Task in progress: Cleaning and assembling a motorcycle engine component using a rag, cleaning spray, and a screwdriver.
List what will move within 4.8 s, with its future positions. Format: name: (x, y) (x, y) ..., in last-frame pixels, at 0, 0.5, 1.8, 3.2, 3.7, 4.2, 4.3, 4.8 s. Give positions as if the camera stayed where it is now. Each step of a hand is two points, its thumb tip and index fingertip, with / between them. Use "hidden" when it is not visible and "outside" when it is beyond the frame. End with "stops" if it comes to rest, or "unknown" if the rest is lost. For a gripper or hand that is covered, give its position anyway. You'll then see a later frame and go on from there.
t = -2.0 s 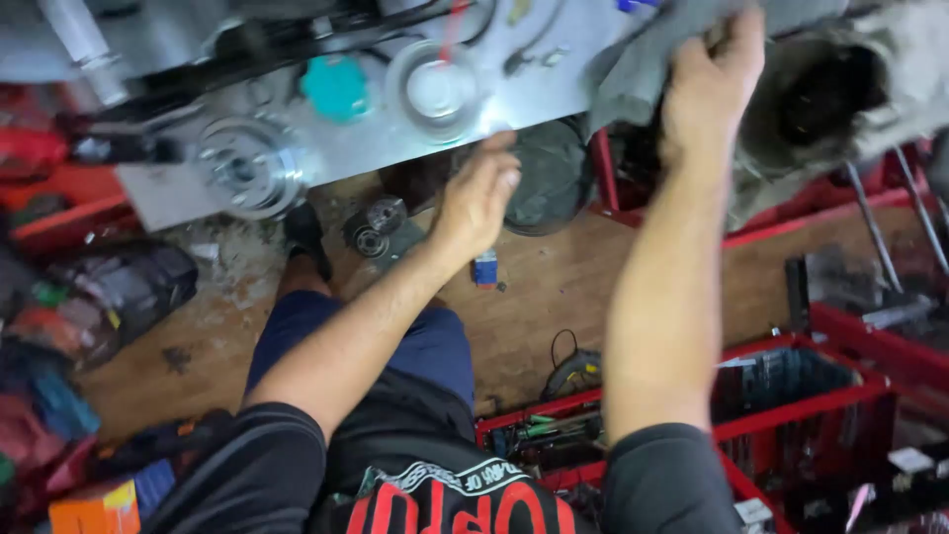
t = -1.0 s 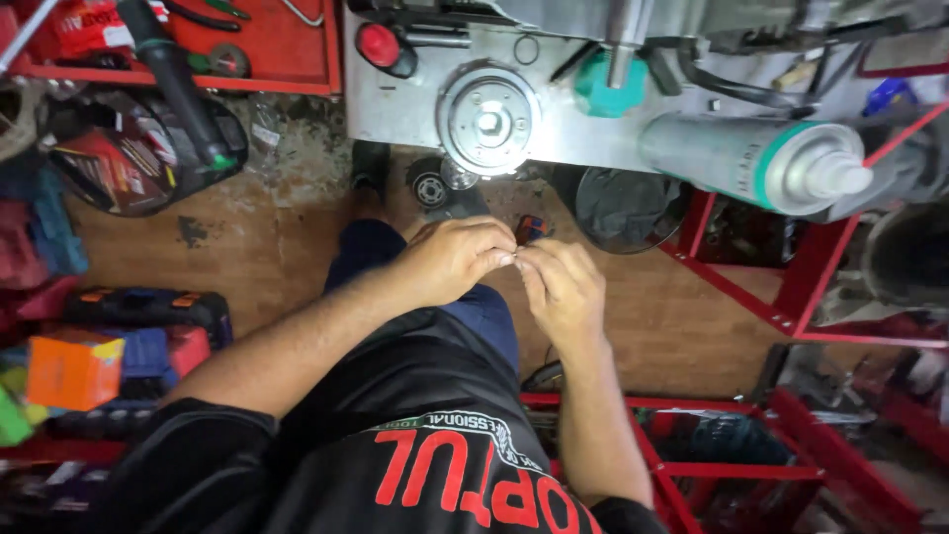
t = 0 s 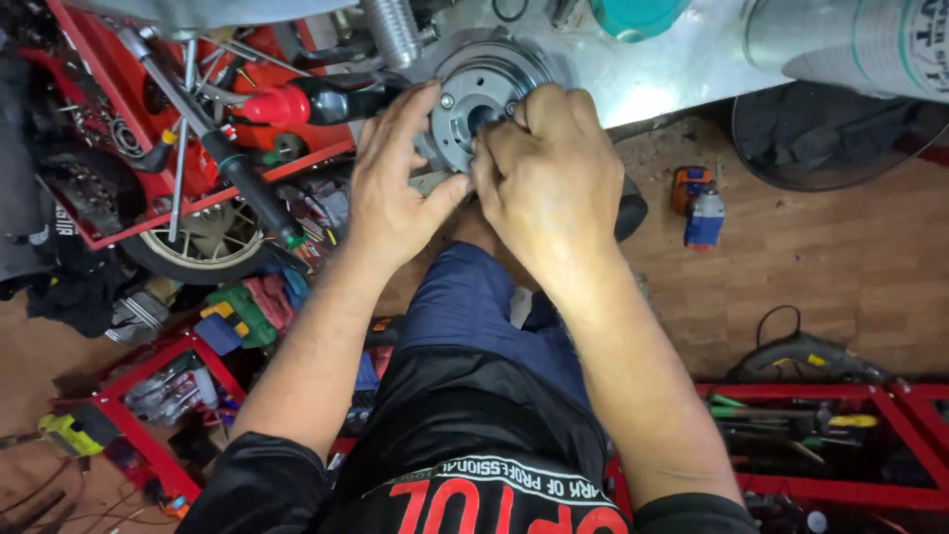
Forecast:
round silver flywheel rotor: (486, 111) (480, 122) (403, 424) outside outside (338, 529) (333, 528) (305, 512)
small metal woodruff key: (493, 150) (491, 131) hidden outside (364, 496) (368, 476) (365, 475) hidden
left hand: (463, 182)/(432, 90) (501, 192)/(417, 94) (391, 513)/(407, 342) outside/(353, 450) outside/(379, 437) outside/(385, 429) outside/(383, 427) outside/(339, 425)
right hand: (483, 139)/(500, 138) (498, 146)/(497, 130) (466, 471)/(465, 454) outside (374, 518)/(375, 507) (380, 491)/(377, 480) (369, 493)/(376, 475) (356, 525)/(385, 452)

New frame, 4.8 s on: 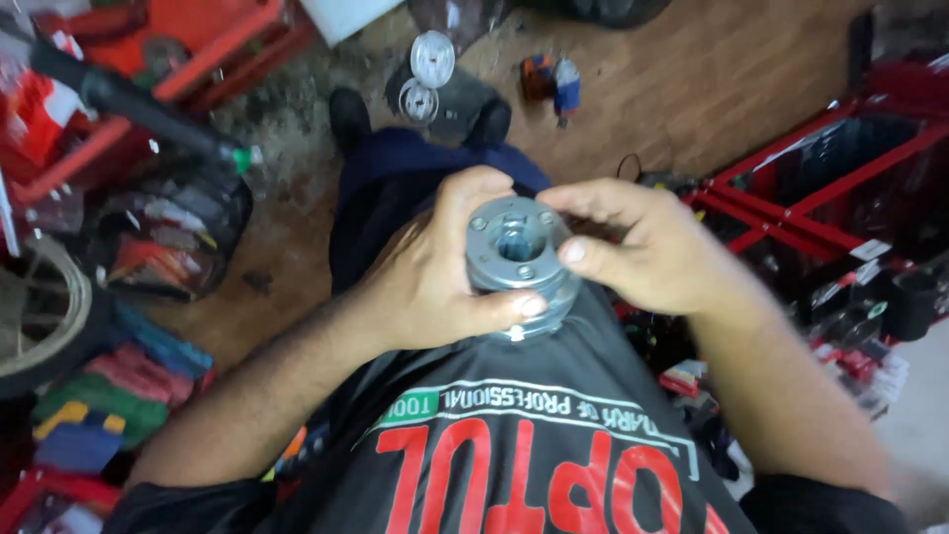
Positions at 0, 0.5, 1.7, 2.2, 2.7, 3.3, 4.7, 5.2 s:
round silver flywheel rotor: (519, 260) (513, 163) outside outside outside outside stops
left hand: (531, 306)/(500, 180) (534, 212)/(484, 56) outside outside outside outside unknown
right hand: (562, 255)/(538, 204) (608, 121)/(577, 73) outside outside outside outside outside outside

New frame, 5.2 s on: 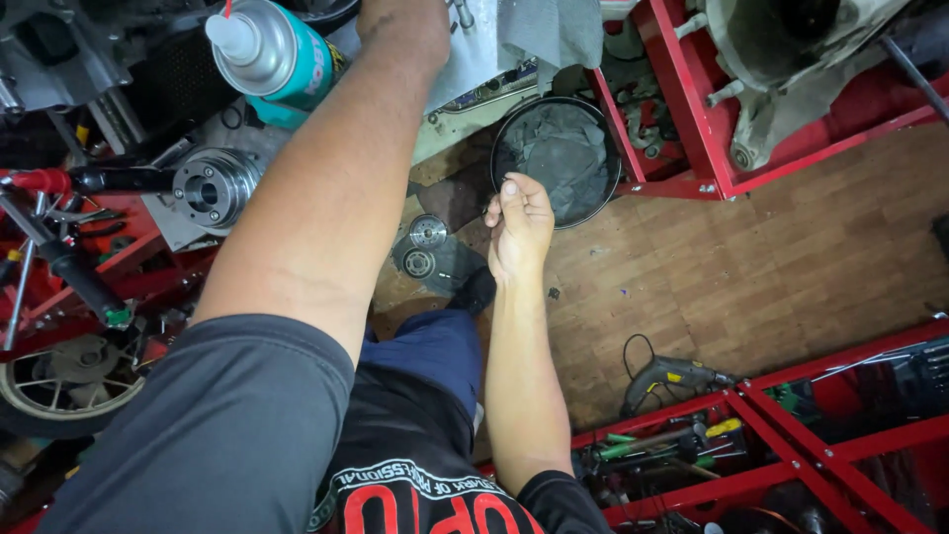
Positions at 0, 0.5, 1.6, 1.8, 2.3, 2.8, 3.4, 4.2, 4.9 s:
round silver flywheel rotor: (216, 188) (216, 188) (216, 188) (216, 188) (216, 188) (216, 188) (216, 188) (219, 183) (200, 244)
small metal woodruff key: hidden hidden (309, 201) (289, 204) (238, 213) (199, 207) hidden hidden hidden
right hand: (507, 183)/(508, 176) (510, 181)/(512, 174) (325, 211)/(327, 199) (309, 215)/(309, 203) (277, 221)/(276, 208) (234, 213)/(230, 200) (241, 227)/(251, 217) (253, 220)/(258, 219) (203, 278)/(221, 282)

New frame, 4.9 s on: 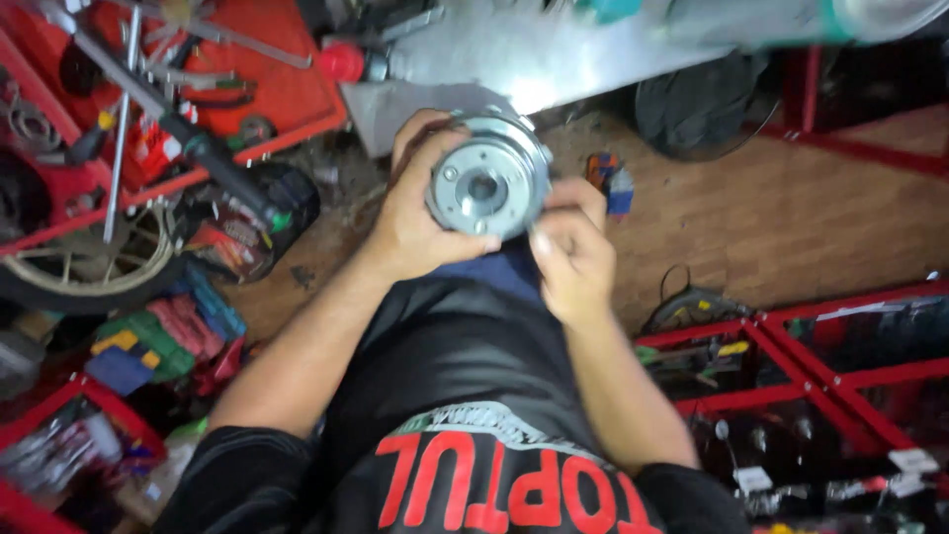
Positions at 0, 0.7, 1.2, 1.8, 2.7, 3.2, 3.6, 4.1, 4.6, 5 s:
round silver flywheel rotor: (488, 181) (478, 364) (467, 373) (461, 373) (466, 354) (477, 346) (477, 341) (480, 340) (483, 333) (484, 329)
left hand: (495, 241)/(463, 143) (463, 415)/(502, 364) (450, 424)/(498, 374) (437, 421)/(479, 383) (439, 398)/(490, 354) (446, 390)/(496, 342) (447, 382)/(495, 333) (455, 385)/(499, 331) (452, 378)/(492, 321) (445, 372)/(485, 309)
right hand: (537, 238)/(537, 239) (482, 418)/(474, 413) (464, 429)/(459, 415) (443, 427)/(445, 406) (464, 409)/(461, 390) (473, 389)/(469, 376) (467, 382)/(466, 369) (465, 377)/(471, 367) (470, 391)/(462, 359) (465, 401)/(455, 359)

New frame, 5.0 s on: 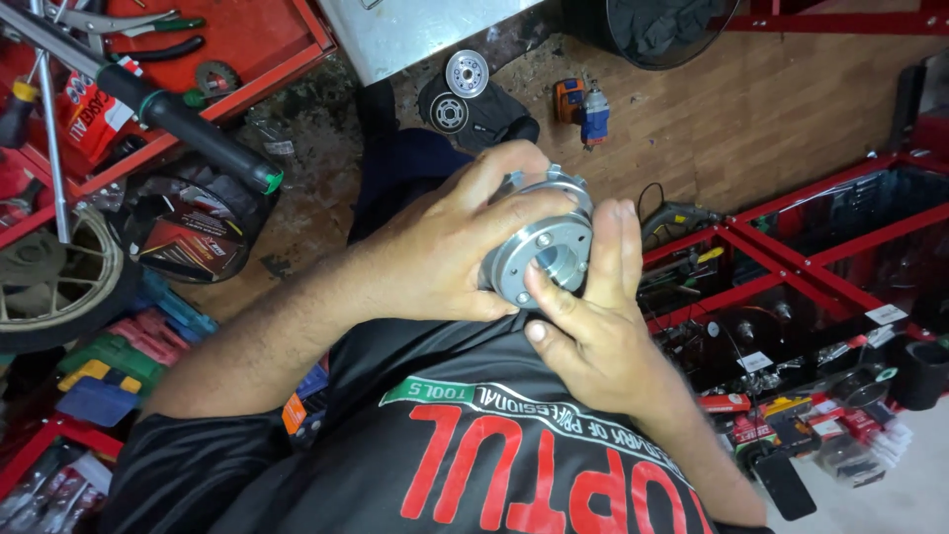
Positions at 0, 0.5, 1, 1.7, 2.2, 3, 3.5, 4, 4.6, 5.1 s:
round silver flywheel rotor: (540, 242) (537, 230) (500, 188) (479, 26) outside outside outside (542, 58) (584, 261) (541, 257)
small metal woodruff key: hidden hidden hidden hidden hidden hidden (613, 44) hidden hidden (632, 260)
left hand: (519, 288)/(566, 204) (509, 284)/(561, 187) (500, 261)/(497, 123) (506, 76)/outside (527, 41)/outside (535, 37)/outside (533, 54)/outside (556, 125)/(519, 5) (552, 240)/(603, 164) (523, 244)/(537, 193)
right hand: (534, 319)/(527, 273) (533, 322)/(529, 255) (636, 198)/(649, 164) outside outside outside (644, 50)/(647, 39) (609, 62)/(607, 73) (664, 216)/(657, 208) (632, 274)/(637, 272)

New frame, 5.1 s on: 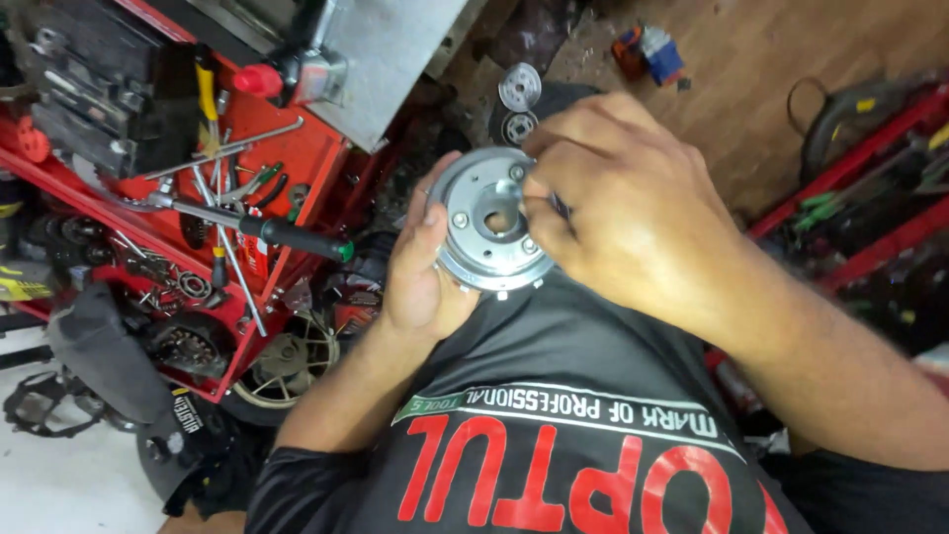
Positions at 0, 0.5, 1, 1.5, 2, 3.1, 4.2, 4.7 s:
round silver flywheel rotor: (495, 220) (499, 228) (516, 226) (490, 209) (499, 122) (395, 2) stops
small metal woodruff key: hidden hidden hidden hidden hidden hidden (594, 9) (573, 40)
small metal woodruff key: (522, 184) (505, 206) hidden hidden hidden hidden outside (585, 7)
left hand: (437, 214)/(455, 163) (450, 215)/(472, 165) (458, 205)/(488, 158) (436, 188)/(480, 125) (447, 108)/(448, 61) (422, 65)/(375, 44) outside outside
right hand: (528, 197)/(537, 194) (505, 199)/(524, 198) (535, 202)/(537, 175) (524, 236)/(530, 144) (527, 144)/(526, 46) outside outside outside

